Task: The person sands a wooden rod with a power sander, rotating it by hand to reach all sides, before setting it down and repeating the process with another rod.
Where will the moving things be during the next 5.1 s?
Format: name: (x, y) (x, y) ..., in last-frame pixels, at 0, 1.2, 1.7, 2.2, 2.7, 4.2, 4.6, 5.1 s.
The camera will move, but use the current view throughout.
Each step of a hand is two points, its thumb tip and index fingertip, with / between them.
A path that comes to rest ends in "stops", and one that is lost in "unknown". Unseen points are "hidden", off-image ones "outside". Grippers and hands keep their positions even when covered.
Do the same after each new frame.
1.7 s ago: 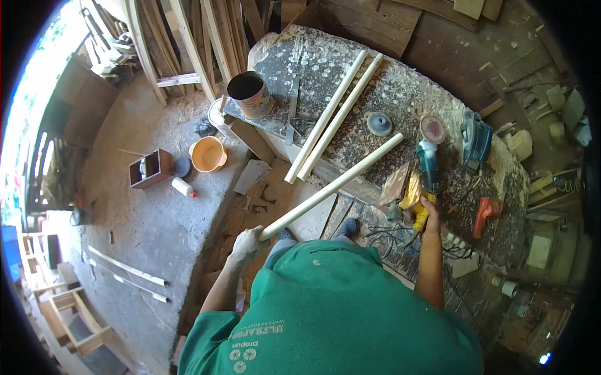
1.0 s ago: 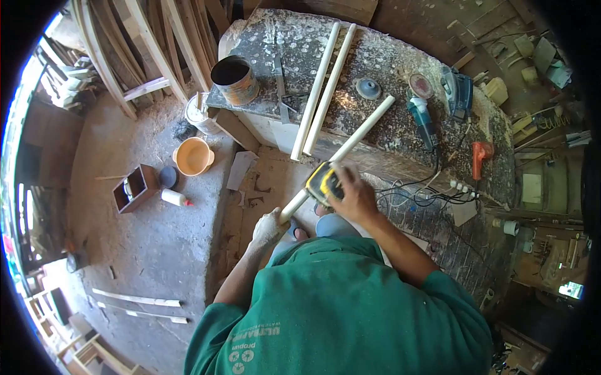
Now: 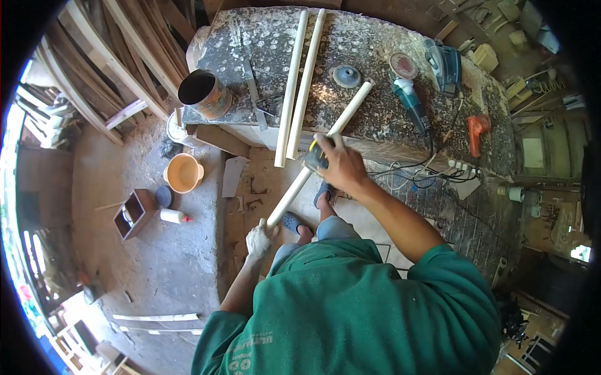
yellow and black power sander: (321, 156) (373, 93) (349, 120) (310, 152) (372, 95) (369, 106) (341, 138) (316, 154)
left hand: (278, 228)/(267, 226) (267, 230)/(259, 226) (262, 231)/(255, 229) (261, 231)/(253, 231) (262, 233)/(254, 229) (257, 232)/(249, 230) stops
right hand: (321, 168)/(321, 134) (371, 94)/(384, 67) (347, 126)/(355, 97) (308, 165)/(305, 138) (367, 94)/(380, 71) (369, 109)/(380, 82) (335, 147)/(342, 117) (317, 170)/(318, 137)

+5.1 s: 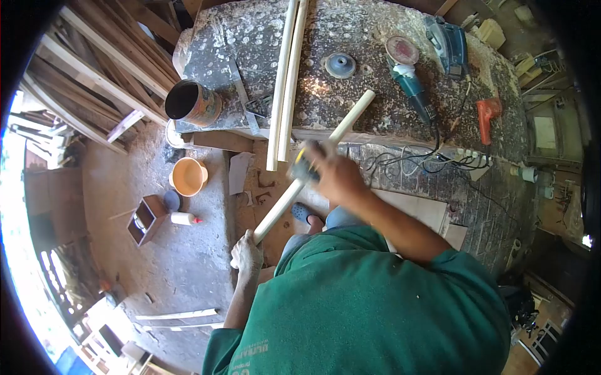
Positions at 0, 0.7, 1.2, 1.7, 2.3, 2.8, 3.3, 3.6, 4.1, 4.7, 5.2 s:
pale wooden rod: (310, 168) (308, 164) (306, 162) (302, 172) (298, 174) (297, 168) stops
yellow and black power sander: (306, 164) (360, 95) (358, 94) (340, 106) (314, 133) (332, 86) (294, 158) (340, 80) (310, 133) (298, 162) (339, 97)
left hand: (259, 241)/(253, 239) (258, 235)/(251, 232) (267, 240)/(256, 236) (273, 240)/(268, 237) (275, 237)/(271, 242) (282, 241)/(275, 246) (275, 240)/(270, 241) (278, 241)/(272, 239) (273, 238)/(268, 236) (274, 240)/(267, 240) (272, 240)/(266, 234)
right hand: (309, 180)/(307, 146) (363, 97)/(368, 63) (364, 98)/(370, 64) (342, 108)/(345, 73) (317, 141)/(311, 103) (332, 90)/(339, 56) (289, 172)/(287, 140) (343, 78)/(346, 45) (306, 140)/(307, 111) (305, 174)/(291, 146) (340, 99)/(348, 64)

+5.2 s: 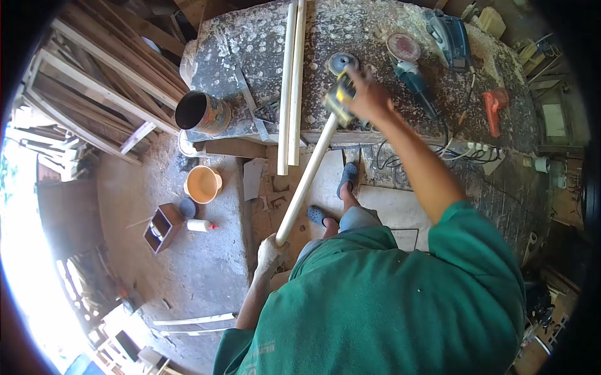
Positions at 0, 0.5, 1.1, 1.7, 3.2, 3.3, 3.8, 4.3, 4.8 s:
pale wooden rod: (312, 169) (316, 169) (313, 171) (315, 168) (307, 178) (309, 180) (310, 181) stops
yellow and black power sander: (344, 98) (340, 104) (315, 164) (307, 171) (306, 183) (319, 165) (309, 155) (348, 98) (362, 102)
right hand: (345, 100)/(350, 66) (334, 105)/(340, 79) (325, 176)/(307, 153) (316, 182)/(296, 158) (309, 197)/(297, 167) (323, 182)/(316, 148) (306, 161)/(305, 133) (344, 96)/(350, 67) (359, 99)/(365, 67)

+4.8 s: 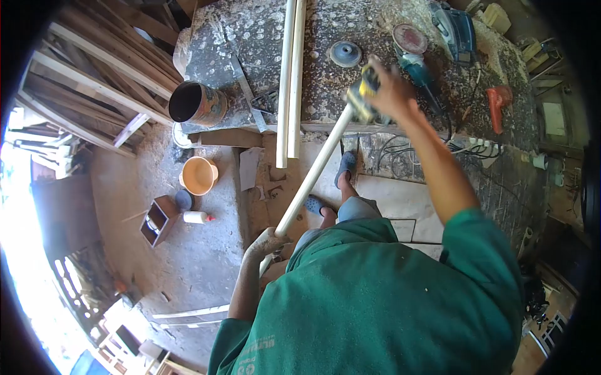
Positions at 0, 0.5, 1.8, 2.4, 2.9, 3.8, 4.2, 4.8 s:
yellow and black power sander: (366, 94) (323, 157) (331, 131) (376, 99) (392, 104) (362, 148) (387, 122) (354, 148)
left hand: (291, 243)/(285, 243) (287, 234)/(282, 229) (280, 222)/(268, 224) (285, 217)/(271, 209) (288, 212)/(277, 207) (294, 207)/(282, 200) (300, 211)/(287, 205) (305, 210)/(294, 201)
right hand: (364, 90)/(371, 58) (325, 166)/(324, 135) (329, 135)/(327, 100) (380, 101)/(383, 66) (395, 108)/(402, 73) (366, 159)/(371, 121) (387, 129)/(399, 97) (354, 163)/(355, 126)

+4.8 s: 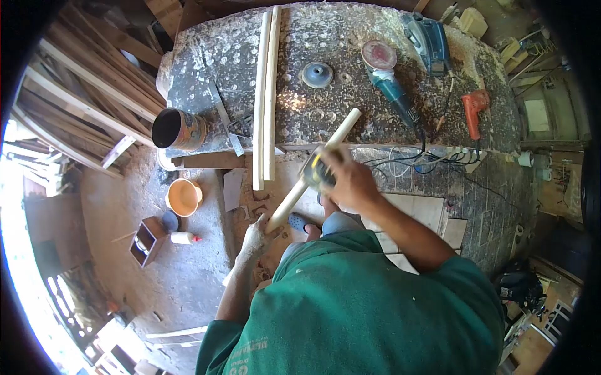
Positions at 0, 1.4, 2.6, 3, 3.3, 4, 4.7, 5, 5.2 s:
pale wooden rod: (293, 196) (296, 196) outside outside (384, 47) (312, 141) (290, 178) (285, 171) (285, 173)
yellow and black power sander: (321, 170) (313, 176) (437, 131) (446, 134) (440, 136) (412, 175) (295, 198) (339, 125) (343, 125)
left hand: (281, 229)/(271, 221) (287, 233)/(281, 230) outside (313, 54)/(284, 39) (337, 75)/(334, 77) (282, 213)/(274, 207) (267, 240)/(256, 235) stops
right hand: (323, 183)/(321, 148) (317, 186)/(314, 158) (440, 139)/(459, 120) (446, 142)/(466, 122) (443, 143)/(462, 121) (414, 185)/(436, 160) (297, 213)/(292, 180) (339, 132)/(341, 99) (349, 135)/(352, 94)

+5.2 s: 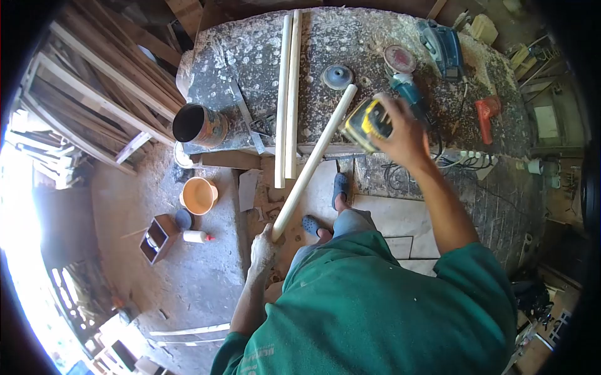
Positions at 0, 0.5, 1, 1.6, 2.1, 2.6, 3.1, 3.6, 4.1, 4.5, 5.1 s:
pale wooden rod: (307, 172) (323, 172) (320, 173) (319, 174) (312, 183) (310, 186) (308, 195) (316, 189) stops
yellow and black power sander: (369, 124) (345, 146) (334, 142) (363, 97) (348, 120) (308, 187) (336, 137) (367, 105) (320, 170) (351, 119) (377, 103)
left hand: (283, 235)/(274, 231) (294, 235)/(285, 229) (296, 236)/(289, 234) (292, 239)/(285, 235) (287, 238)/(280, 235) (286, 240)/(278, 235) (287, 241)/(279, 237) (290, 246)/(283, 238) (293, 246)/(288, 241) (293, 247)/(288, 240) (288, 242)/(280, 237)
right hand: (374, 134)/(378, 95) (345, 156)/(347, 120) (331, 153)/(333, 119) (357, 101)/(365, 71) (340, 124)/(347, 91) (314, 202)/(301, 171) (337, 146)/(340, 108) (367, 107)/(373, 73) (316, 176)/(316, 146) (351, 121)/(355, 87) (377, 99)/(382, 68)

